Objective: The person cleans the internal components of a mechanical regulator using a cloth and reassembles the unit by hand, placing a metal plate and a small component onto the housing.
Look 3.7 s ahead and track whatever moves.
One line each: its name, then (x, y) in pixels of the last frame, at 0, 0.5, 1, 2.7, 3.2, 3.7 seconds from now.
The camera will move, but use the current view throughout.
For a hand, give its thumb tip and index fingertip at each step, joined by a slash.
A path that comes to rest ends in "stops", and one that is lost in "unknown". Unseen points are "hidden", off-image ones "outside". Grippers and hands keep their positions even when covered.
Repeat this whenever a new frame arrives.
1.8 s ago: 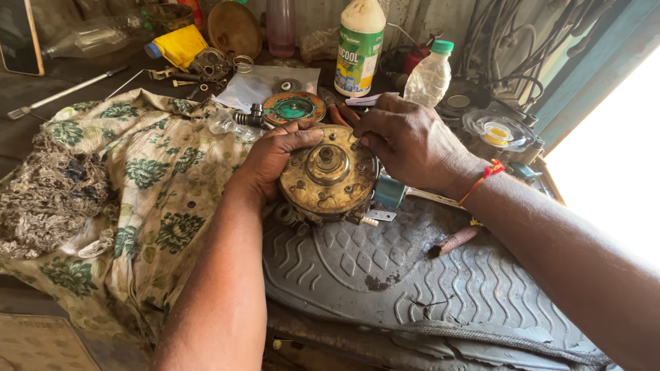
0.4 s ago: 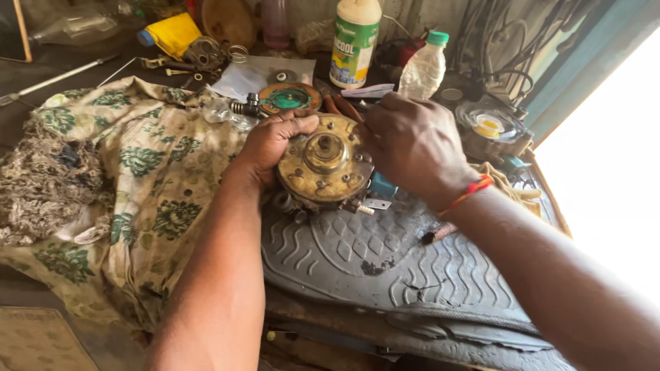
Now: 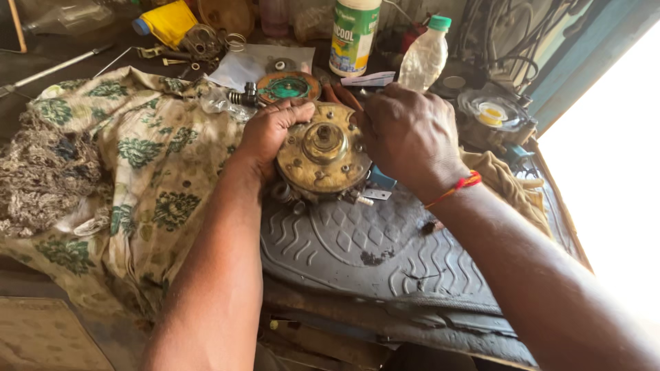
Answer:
right hand: (358, 118)/(372, 121) (362, 121)/(355, 113) (335, 111)/(332, 99) unknown

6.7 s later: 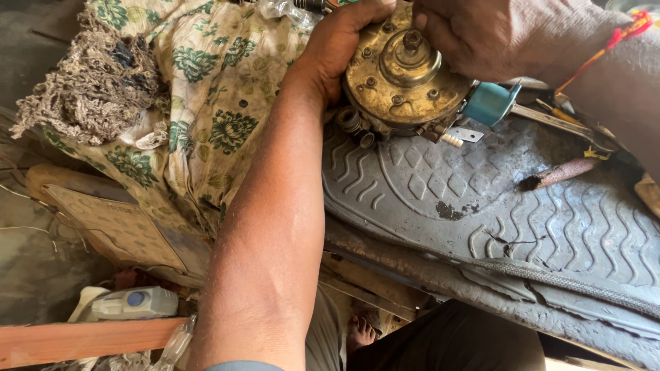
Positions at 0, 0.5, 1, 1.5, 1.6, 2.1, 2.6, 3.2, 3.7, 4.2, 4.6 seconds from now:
round brass regulator with blue solenoid: (408, 72) (409, 70) (407, 72) (408, 73) (403, 67) (404, 88) (401, 89) (405, 86) (407, 90) stops
left hand: (384, 3)/(397, 16) (385, 4)/(397, 17) (381, 5)/(396, 17) (381, 10)/(395, 19) (380, 8)/(395, 14) (381, 15)/(397, 13) (382, 18)/(391, 18) (373, 11)/(394, 21) (375, 17)/(394, 27) (373, 19)/(389, 28) (375, 14)/(394, 25)
right hand: (425, 26)/(426, 22) (429, 14)/(437, 13) (435, 22)/(435, 5) (431, 21)/(426, 9) (442, 23)/outside (430, 15)/(449, 5) (439, 10)/(463, 30) (412, 15)/outside (394, 22)/(385, 6) (402, 24)/(384, 12) (400, 28)/(385, 14)

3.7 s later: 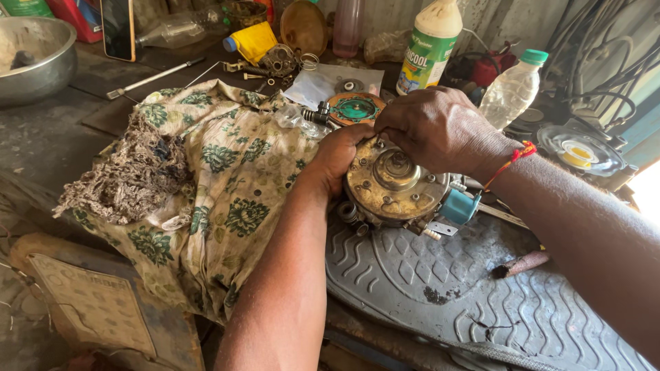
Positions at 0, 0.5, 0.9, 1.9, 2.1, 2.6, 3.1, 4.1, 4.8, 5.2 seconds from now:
left hand: (372, 127)/(386, 133) (371, 128)/(382, 134) (372, 126)/(386, 132) (368, 130)/(382, 132) (369, 128)/(381, 134) (373, 126)/(382, 128) (375, 125)/(384, 127) (373, 121)/(386, 127) (370, 129)/(378, 131) (366, 113)/(385, 115)
right hand: (388, 140)/(381, 129) (393, 142)/(381, 133) (392, 146)/(381, 135) (380, 136)/(383, 129) (380, 139)/(374, 132) (381, 178)/(397, 119) (377, 184)/(404, 106) (370, 157)/(363, 146) (364, 157)/(366, 148) (365, 175)/(366, 129)

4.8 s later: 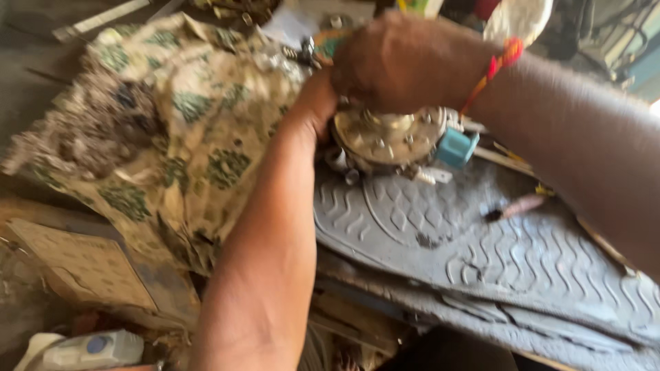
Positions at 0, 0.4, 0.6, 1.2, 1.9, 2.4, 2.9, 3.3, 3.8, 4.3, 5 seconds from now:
round brass regulator with blue solenoid: (389, 134) (376, 131) (373, 134) (375, 131) (376, 130) (379, 137) (386, 135) (393, 135) (387, 124) (382, 122) (393, 132)
small metal hex key: hidden hidden hidden hidden hidden hidden hidden hidden hidden (473, 139) (462, 125)
left hand: (356, 73)/(365, 76) (350, 52)/(373, 55) (352, 51)/(373, 54) (354, 58)/(370, 61) (357, 64)/(371, 66) (364, 73)/(377, 73) (359, 77)/(373, 80) (359, 70)/(372, 77) (362, 61)/(374, 69) (360, 64)/(371, 59) (355, 119)/(329, 89)
right hand: (348, 100)/(351, 90) (350, 121)/(350, 66) (340, 122)/(352, 68) (358, 96)/(350, 70) (353, 93)/(348, 75) (358, 95)/(340, 71) (358, 104)/(347, 85) (357, 95)/(346, 90) (349, 56)/(345, 53) (497, 98)/(495, 109) (474, 126)/(465, 132)

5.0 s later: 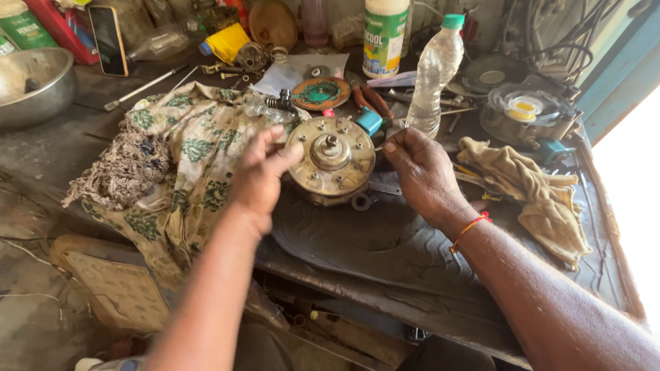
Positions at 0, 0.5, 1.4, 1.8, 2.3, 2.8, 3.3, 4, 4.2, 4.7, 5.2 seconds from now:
round brass regulator with blue solenoid: (331, 160) (313, 167) (307, 178) stops
small metal hex key: (381, 148) (368, 155) (337, 144) (313, 145) hidden hidden hidden hidden hidden hidden (313, 161)
left hand: (295, 153)/(282, 135) (306, 113)/(322, 118) (310, 123)/(320, 125) (309, 122)/(318, 125) (308, 120)/(316, 124) (308, 122)/(316, 129) (312, 119)/(320, 121) (310, 117)/(322, 117) stops
right hand: (388, 148)/(387, 154) (377, 154)/(379, 159) (344, 147)/(344, 139) (320, 145)/(319, 136) (313, 145)/(307, 137) (313, 146)/(317, 132) (311, 144)/(325, 141) (311, 143)/(326, 142) (311, 143)/(320, 137) (315, 125)/(307, 111) (321, 163)/(320, 154)

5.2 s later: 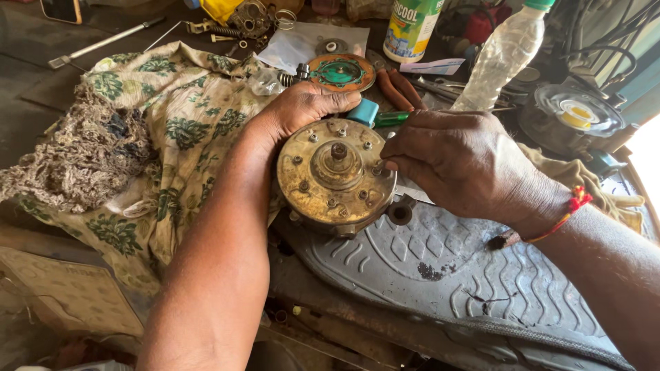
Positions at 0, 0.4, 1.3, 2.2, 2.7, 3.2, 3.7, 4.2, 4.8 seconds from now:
round brass regulator with blue solenoid: (336, 173) (336, 173) (335, 171) (348, 153) stops
small metal hex key: (381, 164) hidden hidden hidden hidden (429, 130) (446, 124) (390, 159) hidden
left hand: (354, 97)/(361, 92) (353, 96)/(361, 95) (354, 98)/(365, 82) (339, 80)/(334, 95) (341, 79)/(334, 94) (340, 78)/(339, 97) stops
right hand: (393, 168)/(391, 154) (398, 167)/(382, 153) (395, 168)/(397, 159) (395, 132)/(412, 132) (397, 129)/(412, 132) (397, 129)/(398, 116) (399, 125)/(399, 119) (399, 160)/(398, 150) (400, 162)/(387, 145)

